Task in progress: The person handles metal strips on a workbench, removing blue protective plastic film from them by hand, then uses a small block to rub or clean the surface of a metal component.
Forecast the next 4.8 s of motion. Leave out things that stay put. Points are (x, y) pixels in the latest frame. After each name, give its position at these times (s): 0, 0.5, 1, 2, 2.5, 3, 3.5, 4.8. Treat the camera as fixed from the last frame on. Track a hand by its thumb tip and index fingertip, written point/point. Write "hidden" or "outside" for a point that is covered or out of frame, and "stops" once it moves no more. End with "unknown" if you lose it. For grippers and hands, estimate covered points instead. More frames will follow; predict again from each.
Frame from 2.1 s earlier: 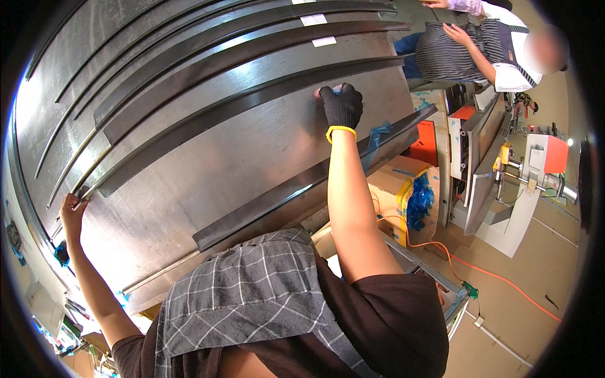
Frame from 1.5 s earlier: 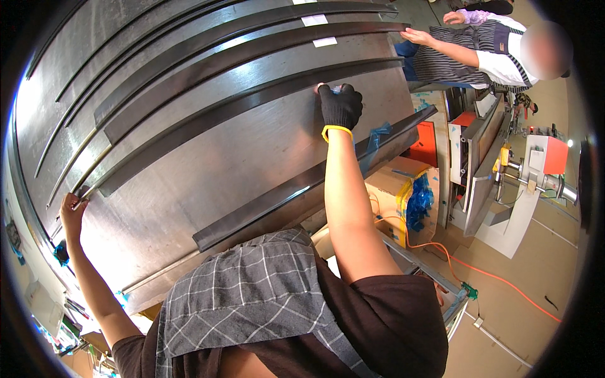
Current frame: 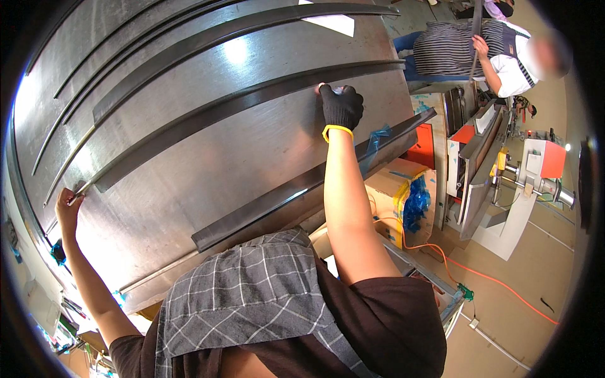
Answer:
metal rod with dark flat strip: (227, 105) (227, 104) (226, 104) (226, 106) (225, 106) (224, 106) (223, 106) (106, 231)
left hand: (79, 197)/(71, 199) (79, 197)/(71, 199) (79, 196)/(71, 199) (79, 197)/(72, 199) (79, 197)/(72, 199) (79, 197)/(72, 199) (79, 198)/(72, 200) (129, 297)/(145, 286)
right hand: (322, 90)/(343, 92) (321, 91)/(342, 93) (323, 91)/(343, 93) (321, 91)/(342, 94) (322, 91)/(343, 94) (321, 90)/(342, 95) (322, 90)/(343, 93) (96, 302)/(94, 304)

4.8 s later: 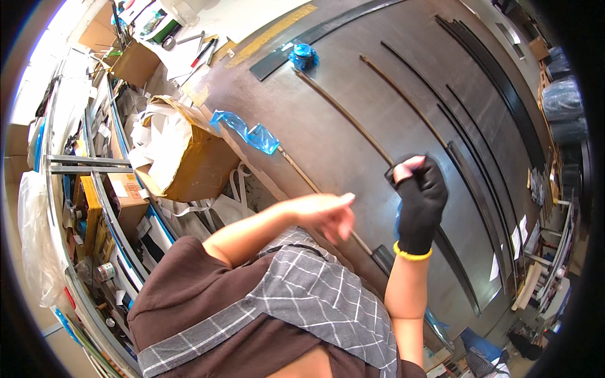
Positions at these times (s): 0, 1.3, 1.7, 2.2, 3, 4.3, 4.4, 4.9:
metal rod with dark flat strip: (389, 163) (389, 163) (389, 163) (389, 163) (417, 231) stops
small yellow sanding block: hidden hidden (272, 28) (417, 258) (458, 317) (460, 290) (459, 286) (448, 294)
left hand: (345, 194)/(344, 209) (217, 43)/(220, 37) (262, 28)/(263, 26) (393, 191)/(402, 184) (354, 130)/(354, 122) stops
right hand: (395, 174)/(401, 175) (336, 258)/(335, 259) (358, 209)/(362, 207) (420, 262)/(421, 259) (463, 317)/(462, 313) (463, 289)/(453, 294) (461, 287)/(451, 293) (452, 294)/(443, 301)

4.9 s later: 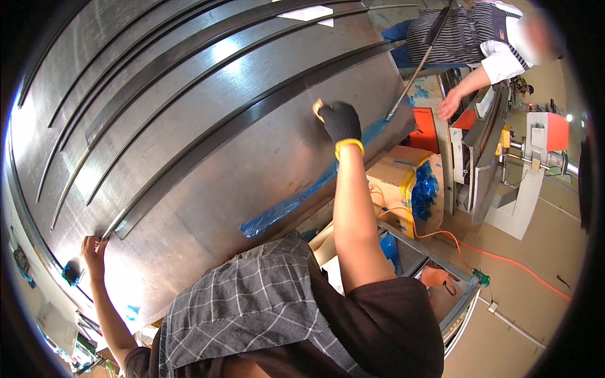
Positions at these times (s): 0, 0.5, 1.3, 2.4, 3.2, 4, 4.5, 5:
metal rod with dark flat strip: (222, 132) (225, 123) (219, 119) (218, 133) (210, 134) (212, 148) (221, 156) (226, 151)
small yellow sanding block: (319, 109) (353, 140) (250, 198) (320, 93) (300, 60) (286, 49) (355, 66) (313, 96)
left hand: (103, 241)/(98, 242) (100, 240)/(97, 240) (102, 235)/(97, 236) (103, 239)/(98, 240) (110, 253)/(103, 257) (112, 261)/(104, 265) (110, 259)/(103, 259) (108, 256)/(103, 256)
right hand: (319, 104)/(328, 117) (350, 140)/(360, 142) (249, 208)/(253, 200) (319, 88)/(324, 102) (307, 61)/(313, 56) (289, 52)/(296, 48) (352, 55)/(353, 59) (316, 91)/(324, 105)

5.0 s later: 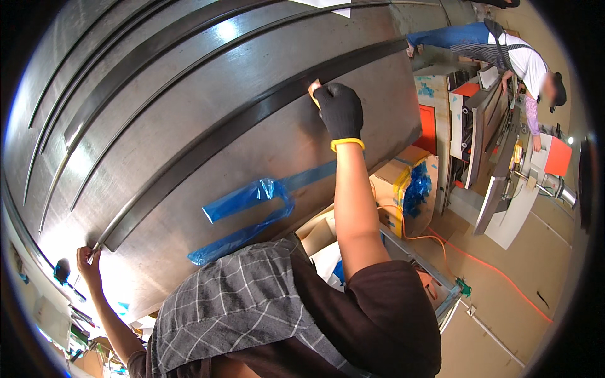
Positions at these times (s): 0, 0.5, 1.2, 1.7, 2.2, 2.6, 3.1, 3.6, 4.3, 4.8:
metal rod with dark flat strip: (216, 140) (217, 135) (215, 134) (214, 122) (201, 110) (208, 105) (178, 123) (159, 143) (159, 143) hidden
small yellow sanding block: (315, 92) (324, 108) (316, 96) (322, 110) (329, 119) (329, 118) (247, 193) (107, 275) (84, 286) (84, 286)
long blue plastic film strip: (274, 189) (274, 189) (274, 189) (274, 189) (274, 189) (274, 189) (274, 189) (240, 194) (163, 263) (291, 265)
short blue plastic film piece: (123, 308) (123, 308) (123, 308) (123, 308) (123, 308) (123, 308) (123, 308) (123, 308) (130, 307) (265, 291)
left hand: (96, 253)/(90, 254) (94, 252)/(88, 253) (94, 250)/(88, 251) (90, 248)/(86, 247) (95, 246)/(92, 255) (104, 240)/(101, 246) (129, 196)/(122, 196) (102, 262)/(107, 263) (142, 284)/(137, 282) (286, 292)/(286, 277)
right hand: (319, 87)/(326, 102) (325, 96)/(330, 110) (316, 91)/(325, 107) (324, 101)/(327, 118) (329, 111)/(332, 128) (329, 111)/(331, 123) (253, 178)/(255, 175) (253, 193)/(278, 168) (168, 270)/(160, 261) (305, 280)/(298, 272)

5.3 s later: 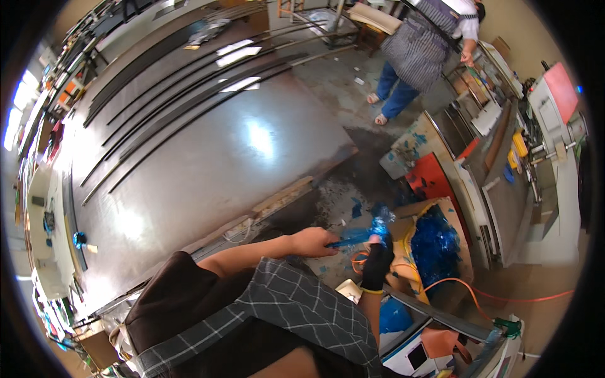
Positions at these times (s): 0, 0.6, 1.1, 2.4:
long blue plastic film strip: (371, 232) (390, 160) (413, 160) hidden
left hand: (334, 250)/(336, 246) (403, 158)/(401, 161) (386, 111)/(383, 115) (319, 15)/(319, 18)
right hand: (366, 244)/(367, 243) (407, 180)/(411, 164) (420, 158)/(418, 156) (356, 23)/(357, 26)

